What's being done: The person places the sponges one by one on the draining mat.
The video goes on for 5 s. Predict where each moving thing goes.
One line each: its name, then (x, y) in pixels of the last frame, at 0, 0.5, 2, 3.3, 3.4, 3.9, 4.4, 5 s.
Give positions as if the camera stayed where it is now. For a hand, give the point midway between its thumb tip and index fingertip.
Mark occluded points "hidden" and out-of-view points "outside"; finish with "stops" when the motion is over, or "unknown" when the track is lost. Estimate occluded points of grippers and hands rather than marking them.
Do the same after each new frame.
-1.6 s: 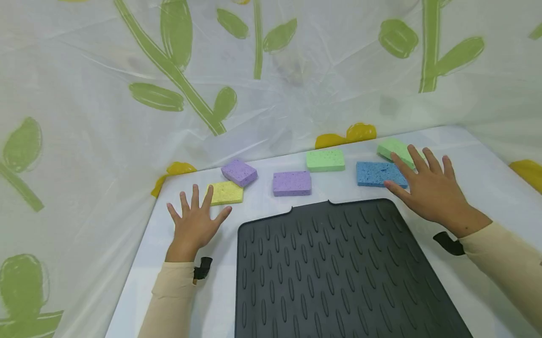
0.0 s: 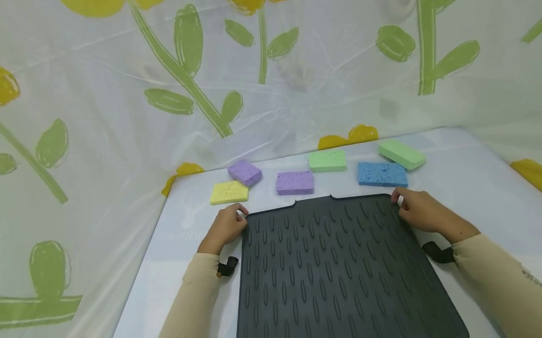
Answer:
light green sponge: (402, 155) (402, 155) (398, 154) (379, 161) (374, 164) (343, 187) (324, 201) (303, 211)
right hand: (396, 206) (397, 203) (410, 155) (387, 166) (382, 169) (353, 192) (334, 206) (312, 215)

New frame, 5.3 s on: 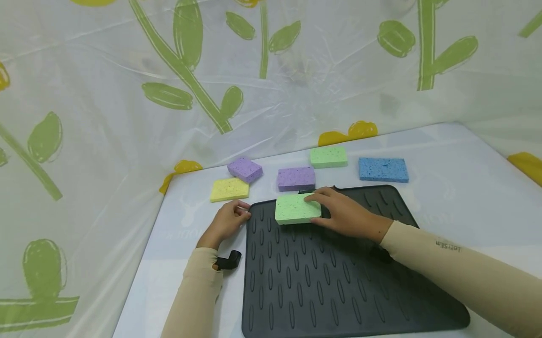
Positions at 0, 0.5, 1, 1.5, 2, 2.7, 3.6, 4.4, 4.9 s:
light green sponge: (298, 208) (286, 215) (279, 215) stops
right hand: (307, 212) (294, 217) (286, 217) (284, 222) (285, 223) (282, 217) (317, 175) (329, 165) (330, 164)

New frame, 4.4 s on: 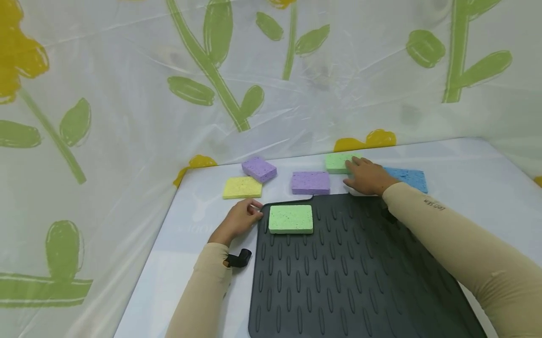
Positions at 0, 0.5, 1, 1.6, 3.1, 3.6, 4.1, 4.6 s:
light green sponge: (341, 162) (340, 163) (342, 168) (347, 172) (344, 201) (343, 210) (341, 215) (340, 217)
right hand: (345, 172) (346, 171) (351, 174) (354, 179) (349, 209) (348, 218) (346, 222) (344, 223)

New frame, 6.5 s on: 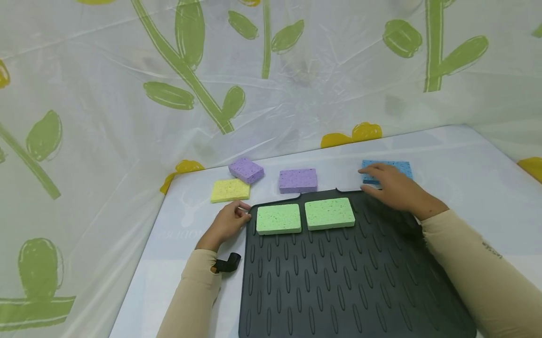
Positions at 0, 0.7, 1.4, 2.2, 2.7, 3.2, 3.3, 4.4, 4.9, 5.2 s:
blue sponge: (389, 169) (389, 169) (385, 171) (387, 172) (392, 175) (394, 176) (394, 176) (394, 174) (384, 183) (381, 190)
right hand: (360, 181) (380, 175) (389, 177) (393, 181) (400, 183) (401, 185) (401, 185) (402, 183) (392, 191) (388, 198)

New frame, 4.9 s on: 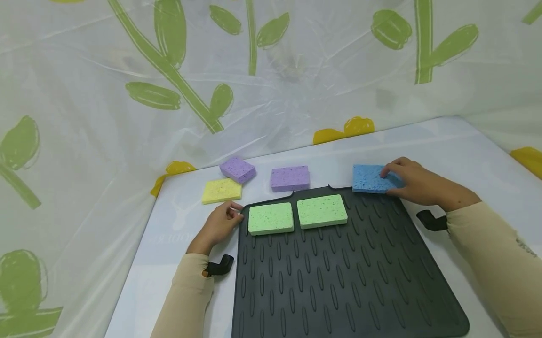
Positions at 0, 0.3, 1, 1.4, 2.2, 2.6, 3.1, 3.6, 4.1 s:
blue sponge: (376, 179) (372, 186) (371, 198) (370, 202) stops
right hand: (384, 186) (380, 194) (380, 206) (379, 211) (379, 213) (379, 213) (379, 213) (376, 207) (391, 187)

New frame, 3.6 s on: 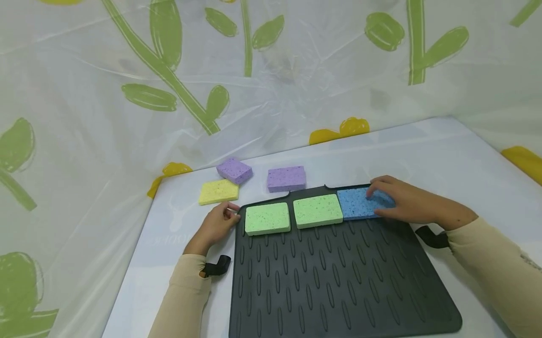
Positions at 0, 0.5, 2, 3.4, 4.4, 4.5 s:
left hand: (237, 214) (237, 214) (231, 199) (237, 169) (225, 170) (225, 171)
right hand: (371, 206) (386, 186) (391, 200) stops

